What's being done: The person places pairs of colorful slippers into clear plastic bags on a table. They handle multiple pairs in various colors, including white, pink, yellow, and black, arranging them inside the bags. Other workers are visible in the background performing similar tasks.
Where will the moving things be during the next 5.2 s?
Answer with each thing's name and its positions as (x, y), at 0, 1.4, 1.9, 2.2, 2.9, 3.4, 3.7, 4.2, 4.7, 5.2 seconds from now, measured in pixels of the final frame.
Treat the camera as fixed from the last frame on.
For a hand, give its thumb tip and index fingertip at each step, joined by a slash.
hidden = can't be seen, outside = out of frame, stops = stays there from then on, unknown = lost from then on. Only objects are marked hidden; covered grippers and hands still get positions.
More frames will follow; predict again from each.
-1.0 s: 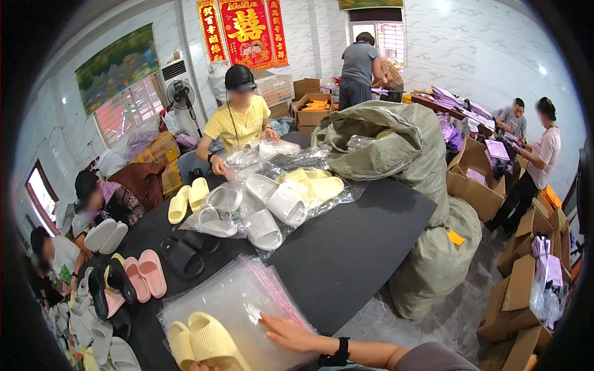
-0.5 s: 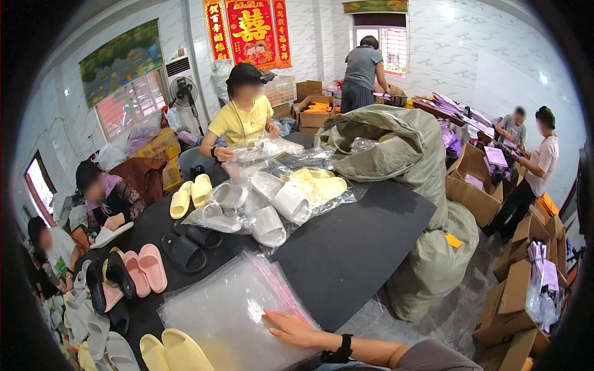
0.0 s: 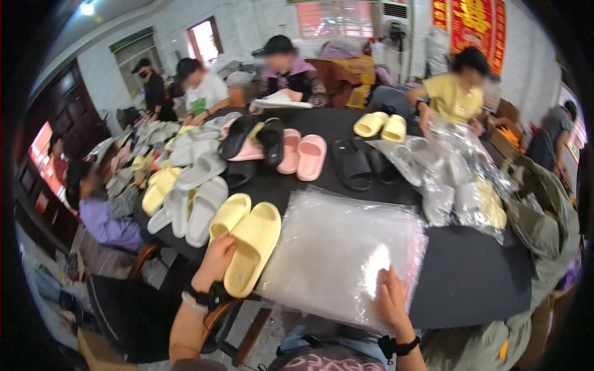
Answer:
stack of clear plastic bags: (343, 255) (343, 258) (344, 260) (338, 266) (331, 264) (321, 263) (325, 264) (328, 259) (327, 251) (347, 179)
pair of yellow slippers: (245, 239) (183, 181) stops
left hand: (233, 247)/(234, 245) (292, 274)/(285, 251) (280, 263)/(273, 247) (273, 280)/(264, 261) (264, 264)/(252, 254) (252, 260)/(254, 258) (260, 239)/(270, 246) (275, 246)/(279, 240) (254, 244)/(259, 232) (252, 207)/(246, 187)
right hand: (382, 288)/(391, 268) (391, 291)/(409, 265) (400, 282)/(422, 258) (396, 281)/(415, 255) (392, 286)/(412, 263) (388, 287)/(408, 265) (391, 288)/(411, 265) (395, 286)/(419, 260) (400, 270)/(396, 261) (432, 229)/(430, 220)

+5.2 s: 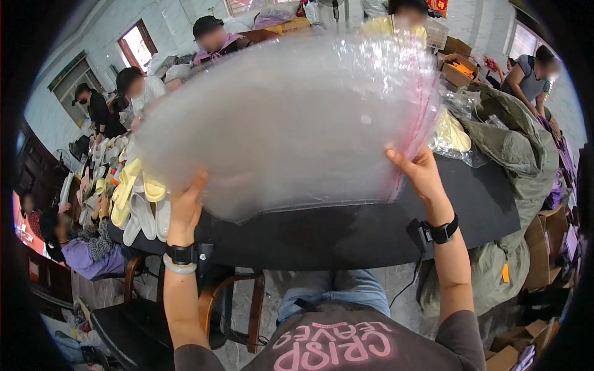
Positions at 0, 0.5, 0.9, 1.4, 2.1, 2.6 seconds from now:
stack of clear plastic bags: (295, 130) (301, 150) (302, 182) (305, 187) (307, 195) (312, 199)
left hand: (204, 178)/(195, 160) (227, 187)/(219, 172) (208, 203)/(207, 194) (212, 206)/(213, 198) (200, 225)/(197, 215) (248, 183)/(250, 178)
right hand: (388, 156)/(385, 148) (379, 175)/(382, 169) (385, 188)/(393, 154) (389, 193)/(392, 165) (392, 223)/(391, 207) (368, 177)/(366, 176)

